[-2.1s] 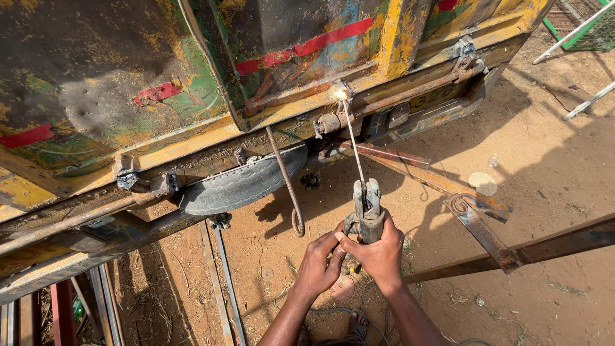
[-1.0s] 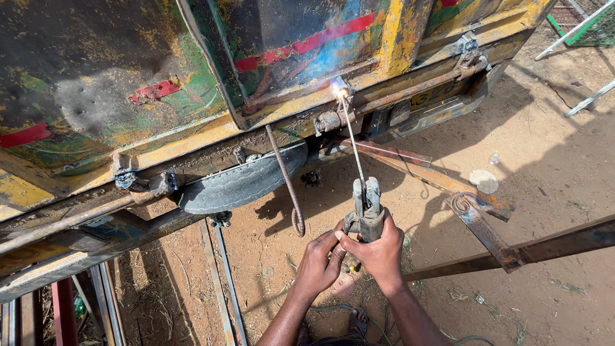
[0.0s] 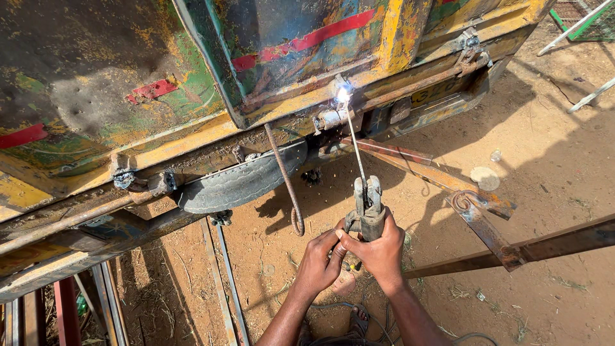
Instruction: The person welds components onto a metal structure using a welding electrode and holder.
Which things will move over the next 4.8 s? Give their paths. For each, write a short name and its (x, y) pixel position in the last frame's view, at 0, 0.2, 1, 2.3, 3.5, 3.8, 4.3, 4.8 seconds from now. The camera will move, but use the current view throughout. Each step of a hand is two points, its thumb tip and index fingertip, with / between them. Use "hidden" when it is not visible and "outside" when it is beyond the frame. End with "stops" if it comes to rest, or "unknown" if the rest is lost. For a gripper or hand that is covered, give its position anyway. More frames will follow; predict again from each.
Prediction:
welding electrode holder with rod: (369, 211) (369, 214) (365, 215) (366, 214) (374, 265) (381, 264) (459, 200) (489, 145)
left hand: (347, 242)/(345, 227) (346, 243)/(343, 224) (344, 243)/(342, 226) (345, 244)/(344, 227) (347, 290)/(347, 267) (352, 286)/(352, 267) (409, 219)/(419, 203) (442, 165)/(445, 152)
right hand: (341, 232)/(362, 215) (340, 233)/(361, 216) (338, 233)/(359, 218) (339, 234)/(358, 215) (346, 282)/(367, 262) (350, 279)/(379, 262) (415, 205)/(448, 193) (450, 149)/(478, 143)

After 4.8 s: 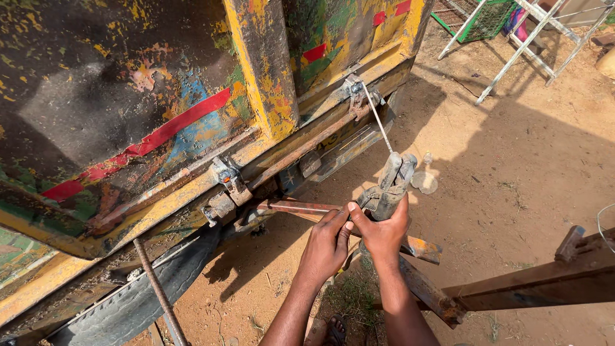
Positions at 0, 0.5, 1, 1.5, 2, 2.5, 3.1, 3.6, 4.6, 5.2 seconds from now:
welding electrode holder with rod: (390, 189) (384, 183) (384, 180) (383, 179) (384, 178) (385, 178) (385, 176) (384, 176) (386, 176) (398, 189)
left hand: (350, 224)/(350, 206) (346, 215)/(347, 199) (345, 212)/(348, 196) (345, 213)/(346, 196) (345, 213)/(346, 195) (346, 214)/(347, 196) (346, 210)/(347, 194) (345, 212)/(347, 196) (347, 211)/(348, 194) (303, 187)/(302, 166)
right hand: (352, 204)/(380, 187) (349, 196)/(375, 182) (347, 193)/(373, 180) (347, 194)/(372, 182) (347, 193)/(373, 180) (349, 194)/(374, 180) (348, 190)/(374, 174) (346, 191)/(372, 176) (348, 191)/(375, 176) (357, 200)/(386, 183)

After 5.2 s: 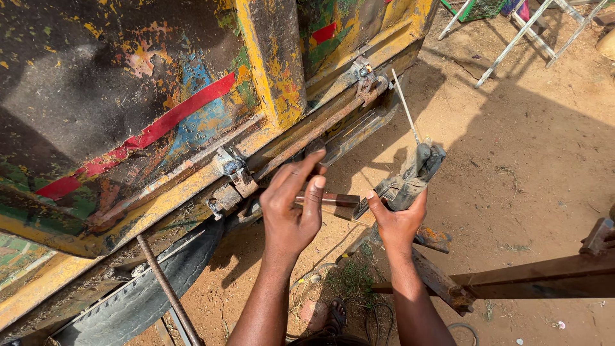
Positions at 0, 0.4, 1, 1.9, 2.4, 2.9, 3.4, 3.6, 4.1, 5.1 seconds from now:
welding electrode holder with rod: (413, 181) (412, 189) (398, 192) (394, 190) (392, 166) (385, 164) (385, 156) stops
left hand: (321, 178)/(321, 156) (94, 156)/(83, 139) outside (31, 65)/(19, 35) (345, 154)/(351, 141) (347, 192)/(345, 176) (349, 185)/(347, 173) stops
right hand: (371, 192)/(401, 175) (371, 202)/(401, 186) (360, 207)/(388, 192) (352, 203)/(381, 188) (353, 180)/(384, 164) (348, 175)/(373, 166) (350, 169)/(376, 157) (350, 170)/(375, 157) (349, 169)/(372, 159) (352, 168)/(380, 158)

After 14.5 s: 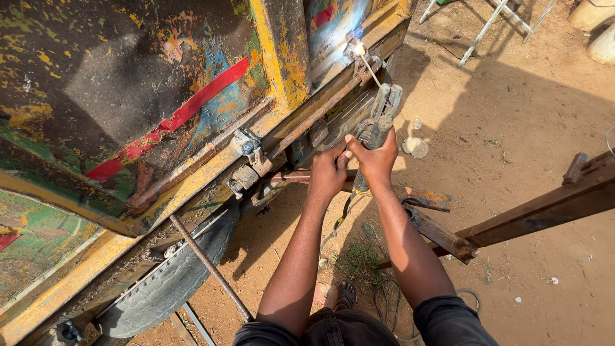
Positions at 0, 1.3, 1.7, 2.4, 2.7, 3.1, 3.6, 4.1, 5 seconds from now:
welding electrode holder with rod: (382, 118) (385, 118) (384, 118) (382, 117) (383, 118) (383, 118) (382, 117) (391, 129) (368, 144)
left hand: (351, 152)/(346, 141) (351, 152)/(348, 142) (351, 152)/(347, 143) (349, 151)/(345, 141) (350, 152)/(345, 141) (350, 151)/(345, 142) (349, 151)/(345, 140) (354, 158)/(352, 145) (325, 240)/(328, 229)
right hand: (351, 136)/(371, 124) (352, 136)/(370, 126) (351, 137)/(370, 125) (350, 136)/(368, 124) (349, 136)/(369, 123) (350, 136)/(369, 124) (350, 136)/(369, 123) (355, 143)/(380, 129) (346, 160)/(365, 146)

